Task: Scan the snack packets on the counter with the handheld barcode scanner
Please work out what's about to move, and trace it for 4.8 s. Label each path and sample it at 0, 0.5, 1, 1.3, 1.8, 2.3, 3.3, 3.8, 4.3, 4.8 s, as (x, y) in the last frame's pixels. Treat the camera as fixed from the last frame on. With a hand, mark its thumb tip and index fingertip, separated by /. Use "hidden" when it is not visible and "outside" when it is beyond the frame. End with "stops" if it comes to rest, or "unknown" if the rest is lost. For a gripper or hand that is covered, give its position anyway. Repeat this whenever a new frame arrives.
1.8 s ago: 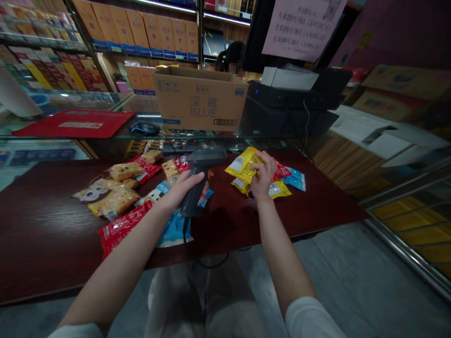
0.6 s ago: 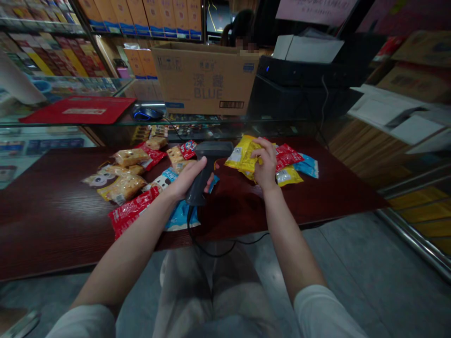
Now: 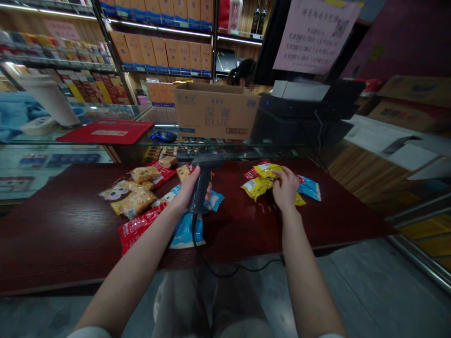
black handheld barcode scanner: (204, 175) (199, 174) (192, 174) (198, 180) (210, 184) (215, 188) (213, 186) (210, 185) (205, 181) (180, 186)
yellow snack packet: (268, 171) (285, 226) stops
blue snack packet: (215, 200) (215, 200) (209, 199) (235, 182) (245, 179) (248, 177) (295, 185) (309, 198) (311, 196) (314, 204)
left hand: (201, 164)/(214, 176) (196, 160)/(206, 178) (189, 157)/(199, 179) (198, 162)/(211, 178) (210, 172)/(221, 187) (218, 179)/(223, 196) (218, 177)/(216, 193) (215, 175)/(213, 191) (208, 169)/(210, 185) (181, 175)/(187, 190)
right hand: (277, 180)/(273, 174) (260, 180)/(260, 174) (214, 205)/(211, 189) (238, 190)/(236, 180) (249, 176)/(249, 175) (247, 176)/(251, 173) (296, 184)/(303, 182) (315, 190)/(317, 192) (308, 193)/(315, 188) (205, 218)/(214, 198)

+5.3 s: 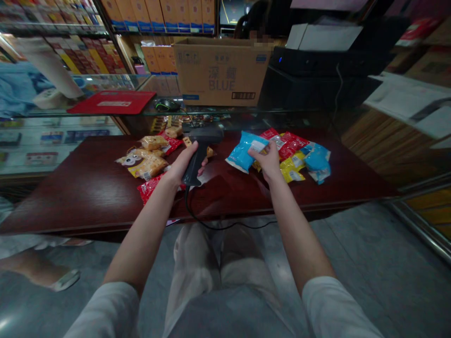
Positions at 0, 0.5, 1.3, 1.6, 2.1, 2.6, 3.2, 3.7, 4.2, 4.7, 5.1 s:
black handheld barcode scanner: (199, 150) (228, 160) (229, 162) (204, 154) (178, 153) (183, 156) (215, 157) (215, 157) (212, 157) (182, 149) (171, 149)
blue snack packet: (247, 151) (265, 143) (261, 144) (290, 138) (289, 147) stops
clear-wrapped pastry: (208, 152) (208, 152) (208, 152) (208, 152) (208, 152) (219, 153) (246, 147) (246, 149) (251, 144) (270, 146) (276, 146)
left hand: (202, 138)/(205, 155) (232, 152)/(230, 159) (233, 155)/(233, 168) (205, 143)/(209, 159) (176, 140)/(188, 153) (181, 147)/(189, 159) (217, 146)/(221, 160) (217, 145)/(223, 160) (212, 146)/(221, 159) (178, 132)/(191, 149) (167, 135)/(182, 149)
right hand: (248, 151)/(262, 143) (270, 147)/(272, 146) (265, 148)/(270, 149) (295, 134)/(304, 131) (218, 158)/(219, 143) (222, 159)/(223, 147) (245, 155)/(247, 141) (245, 156)/(247, 140) (251, 152)/(255, 138) (261, 145)/(266, 137) (202, 143)/(213, 129)

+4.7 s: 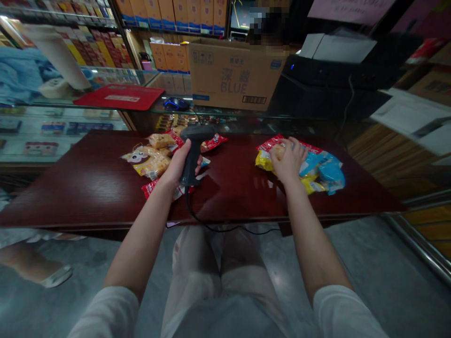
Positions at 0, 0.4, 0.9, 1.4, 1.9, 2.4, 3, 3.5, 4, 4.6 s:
black handheld barcode scanner: (193, 150) (182, 149) (195, 150) (227, 154) (229, 160) (229, 162) (230, 162) (218, 153) (191, 145) (190, 147)
red snack packet: (214, 142) (212, 138) (249, 138) (273, 139) (274, 144) (274, 146) (272, 146) (279, 140) stops
left hand: (191, 133)/(202, 151) (179, 134)/(192, 150) (195, 138)/(205, 153) (230, 144)/(237, 158) (231, 147)/(238, 162) (231, 149)/(238, 164) (231, 152)/(240, 165) (215, 139)/(231, 153) (186, 128)/(203, 144) (185, 134)/(201, 148)
right hand: (270, 151)/(276, 143) (209, 145)/(221, 131) (243, 149)/(253, 136) (281, 144)/(269, 142) (284, 141)/(260, 141) (279, 146)/(259, 143) (275, 146)/(260, 142) (278, 140)/(281, 130) (253, 140)/(259, 128) (211, 145)/(212, 148)

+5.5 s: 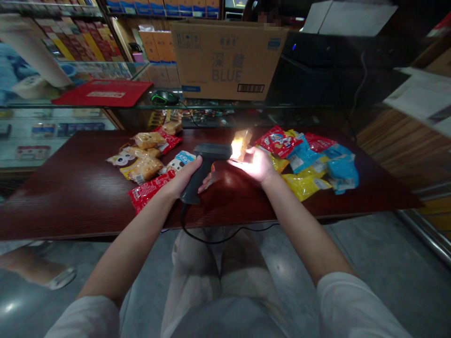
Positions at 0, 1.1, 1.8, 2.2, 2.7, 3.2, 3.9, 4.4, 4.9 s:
black handheld barcode scanner: (204, 166) (166, 145) (193, 152) (216, 141) (233, 161) (236, 165) (221, 152) (210, 145) (209, 144)
clear-wrapped pastry: (240, 146) (240, 150) (240, 150) (240, 150) (240, 150) (240, 150) (240, 150) (238, 149) (250, 143)
blue snack packet: (179, 163) (179, 163) (266, 145) (295, 147) (298, 157) (293, 158) (296, 140) (304, 151) (304, 151)
left hand: (204, 156)/(213, 171) (160, 128)/(180, 146) (194, 136)/(207, 151) (215, 123)/(230, 139) (235, 147)/(246, 163) (238, 150)/(244, 170) (223, 135)/(231, 156) (210, 128)/(220, 149) (208, 125)/(221, 146)
right hand: (245, 151)/(241, 143) (198, 157)/(205, 151) (269, 142)/(275, 135) (293, 140)/(284, 137) (308, 139)/(282, 132) (302, 141)/(265, 129) (286, 125)/(301, 115) (235, 171)/(234, 153) (249, 159)/(247, 147)

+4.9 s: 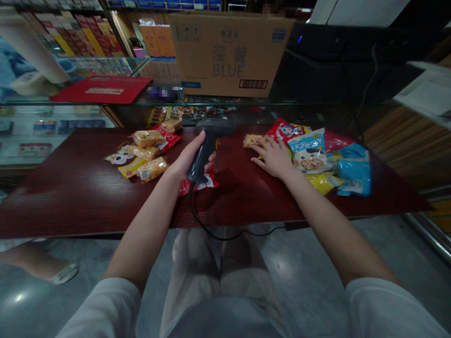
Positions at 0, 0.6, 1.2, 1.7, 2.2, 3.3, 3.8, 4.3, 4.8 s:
black handheld barcode scanner: (209, 143) (178, 139) (205, 141) (218, 153) (215, 153) (126, 119) (126, 134) (174, 142) (200, 139)
red snack packet: (199, 181) (199, 181) (248, 136) (244, 135) (246, 134) (281, 135) stops
clear-wrapped pastry: (147, 138) (147, 138) (147, 138) (147, 138) (147, 138) (147, 138) (149, 137) (193, 148) (244, 141)
red snack packet: (168, 139) (168, 139) (168, 139) (168, 139) (168, 139) (168, 139) (164, 143) (199, 151) (221, 159)
yellow cartoon snack packet: (122, 158) (122, 158) (122, 158) (122, 158) (122, 158) (122, 158) (139, 164) (158, 171) (178, 162)
left hand: (208, 124)/(221, 145) (175, 121)/(194, 141) (205, 123)/(217, 143) (220, 140)/(225, 158) (218, 139)/(223, 157) (128, 109)/(140, 120) (125, 126)/(134, 139) (175, 133)/(178, 152) (209, 131)/(208, 144)
right hand: (251, 159)/(249, 146) (200, 175)/(195, 153) (247, 139)/(256, 137) (245, 138)/(247, 137) (246, 134)/(247, 135) (215, 139)/(213, 124) (153, 128)/(155, 129) (197, 141)/(196, 143) (242, 142)/(246, 137)

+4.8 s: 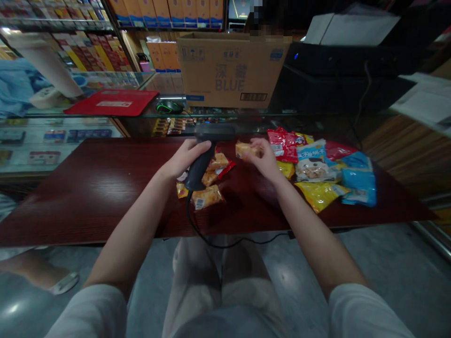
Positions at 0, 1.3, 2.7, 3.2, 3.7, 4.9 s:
black handheld barcode scanner: (205, 150) (224, 165) (215, 163) (223, 171) (205, 153) (213, 159)
clear-wrapped pastry: (247, 151) (272, 155) (250, 152) (252, 152) (255, 155) (251, 170)
red snack packet: (225, 169) (225, 169) (225, 169) (225, 169) (225, 169) (247, 140)
left hand: (213, 142)/(212, 154) (231, 153)/(227, 173) (219, 150)/(220, 169) (231, 162)/(223, 179) (201, 137)/(217, 156) (211, 141)/(218, 164)
right hand: (244, 152)/(248, 147) (271, 152)/(274, 148) (252, 148)/(243, 150) (248, 148)/(242, 153) (248, 161)/(253, 148) (255, 141)/(255, 142)

